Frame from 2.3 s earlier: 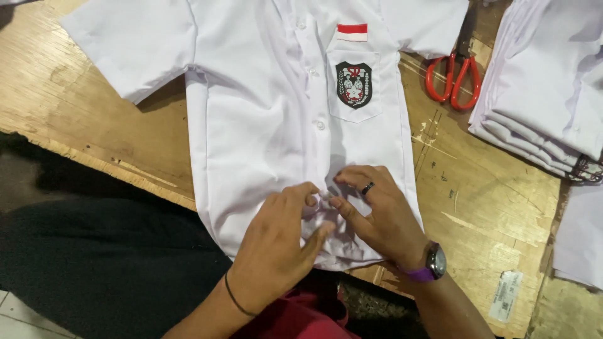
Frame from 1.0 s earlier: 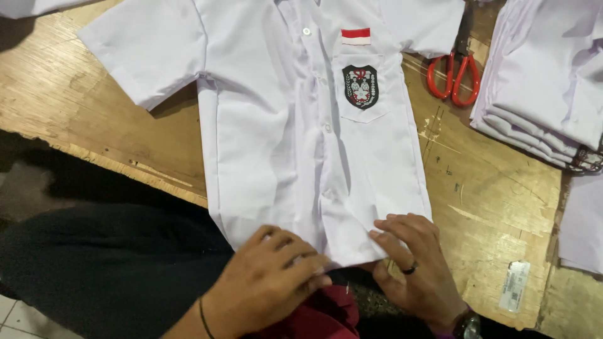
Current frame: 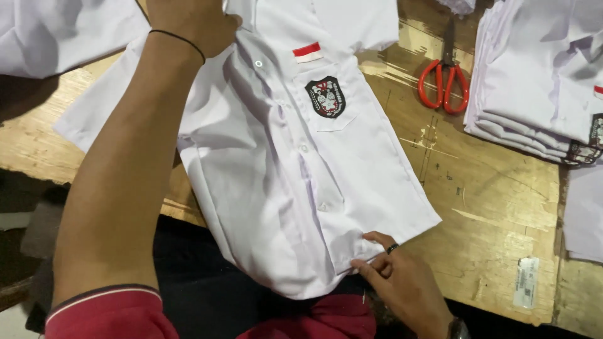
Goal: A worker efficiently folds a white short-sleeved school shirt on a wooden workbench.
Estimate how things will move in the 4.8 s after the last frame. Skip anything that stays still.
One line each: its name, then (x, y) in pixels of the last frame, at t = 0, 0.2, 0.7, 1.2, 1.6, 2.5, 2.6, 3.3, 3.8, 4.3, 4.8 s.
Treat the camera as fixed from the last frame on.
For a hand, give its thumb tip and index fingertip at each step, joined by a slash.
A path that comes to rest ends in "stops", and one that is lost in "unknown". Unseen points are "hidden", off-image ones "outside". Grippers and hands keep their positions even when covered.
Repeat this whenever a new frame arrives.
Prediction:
white short-sleeved school shirt: (290, 143) (277, 139) (299, 150) (303, 150) (306, 150) (302, 149) (302, 151) (309, 151) (306, 150) (312, 149) (311, 152)
right hand: (355, 264)/(368, 272) (371, 226)/(374, 210) (427, 181)/(430, 193) (422, 181)/(431, 185) (450, 173)/(448, 181) (437, 170)/(442, 176) (448, 168)/(456, 173) (453, 168)/(462, 175) (450, 171)/(460, 171) (455, 164)/(465, 168) (444, 168)/(459, 181)

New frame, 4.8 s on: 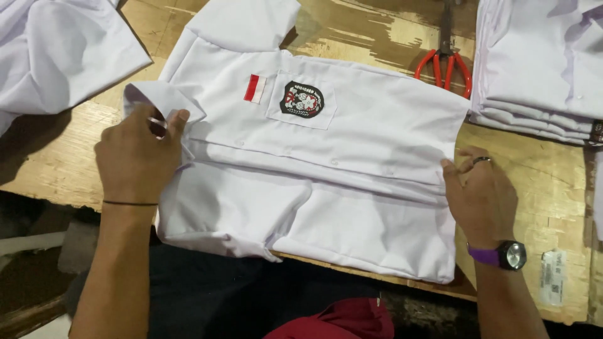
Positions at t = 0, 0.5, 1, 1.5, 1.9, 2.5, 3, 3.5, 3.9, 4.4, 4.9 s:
left hand: (183, 114)/(154, 133) (259, 169)/(250, 143) (271, 191)/(246, 150) (170, 147)/(173, 128) (181, 115)/(164, 129) (173, 122)/(161, 97) (177, 122)/(151, 102) (279, 188)/(266, 157) (313, 203)/(287, 158) (319, 206)/(301, 163) (306, 196)/(270, 147)
right hand: (446, 162)/(463, 174) (347, 205)/(348, 169) (371, 212)/(383, 170) (471, 186)/(473, 183) (454, 178)/(456, 198) (454, 188)/(459, 199) (450, 187)/(464, 190) (374, 213)/(380, 181) (354, 217)/(367, 179) (336, 221)/(347, 176) (352, 232)/(349, 183)

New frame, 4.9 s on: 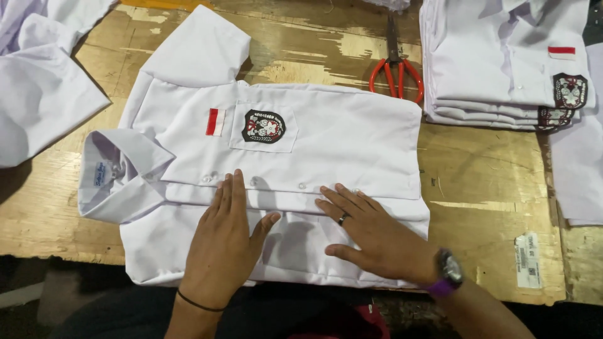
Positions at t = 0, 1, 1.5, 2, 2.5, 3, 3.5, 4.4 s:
white short-sleeved school shirt: (271, 183) (274, 176) (282, 141) (291, 101) (269, 168) (273, 172) (282, 172) (286, 182)
left hand: (276, 217)/(236, 174) (130, 34)/(111, 30) unknown
right hand: (326, 246)/(318, 198) (382, 87)/(394, 91) unknown

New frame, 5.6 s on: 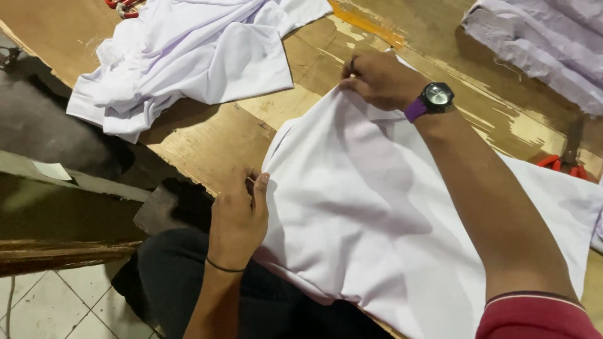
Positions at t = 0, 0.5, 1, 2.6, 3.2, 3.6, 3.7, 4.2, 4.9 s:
white short-sleeved school shirt: (405, 217) (402, 214) (405, 193) (410, 206) (409, 207) (408, 205) (409, 205) (430, 212) (426, 207)
left hand: (264, 176)/(258, 180) (267, 170)/(256, 190) (273, 164)/(252, 145) (309, 123)/(310, 121) (300, 121)/(308, 114) (307, 127)/(303, 135) (303, 124)/(304, 128) outside (393, 244)/(391, 190)
right hand: (340, 86)/(343, 85) (363, 36)/(395, 57) unknown

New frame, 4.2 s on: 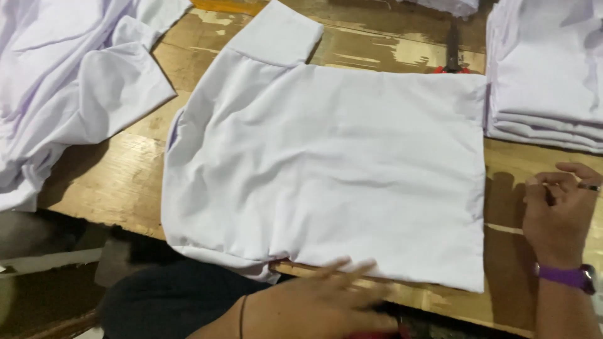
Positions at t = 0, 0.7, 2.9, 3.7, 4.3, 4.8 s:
white short-sleeved school shirt: (316, 165) (316, 161) (323, 167) (335, 176) (337, 180) (339, 181)
left hand: outside/(385, 312) (307, 206)/(292, 157) (444, 312)/(447, 254) (478, 337)/(467, 264) outside (317, 264)/(329, 247)
right hand: (534, 180)/(548, 176) (370, 207)/(364, 168) (506, 220)/(528, 190) (505, 218)/(527, 190) (508, 220)/(526, 193) (463, 259)/(467, 254)

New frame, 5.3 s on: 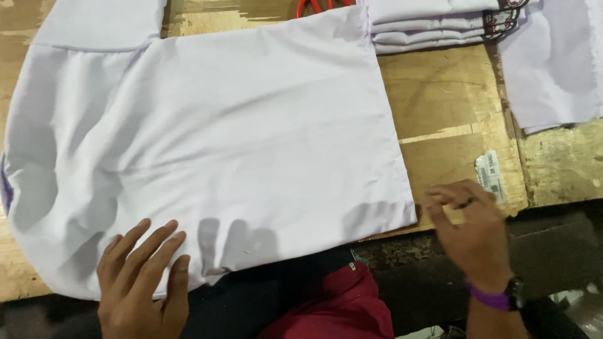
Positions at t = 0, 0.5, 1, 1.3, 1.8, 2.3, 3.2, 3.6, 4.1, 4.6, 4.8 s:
white short-sleeved school shirt: (207, 153) (207, 153) (207, 153) (207, 153) (207, 153) (207, 153) (207, 153) (226, 157) (220, 156) (220, 158) (205, 153)
left hand: (181, 252)/(182, 238) (198, 261)/(201, 242) (243, 260)/(241, 252) (241, 259)/(238, 262) (324, 310)/(328, 285) (252, 317)/(242, 288) (86, 332)/(37, 335) (124, 306)/(128, 293) (20, 255)/outside (25, 232)/(11, 243) (16, 232)/(0, 241)
right hand: (427, 201)/(430, 193) (397, 204)/(399, 198) (469, 186)/(478, 181) (455, 188)/(464, 181) (452, 188)/(461, 182) (422, 210)/(427, 198) (359, 244)/(355, 198) (375, 243)/(363, 201) (308, 107)/(297, 98) (31, 123)/outside (20, 147)/(23, 137)

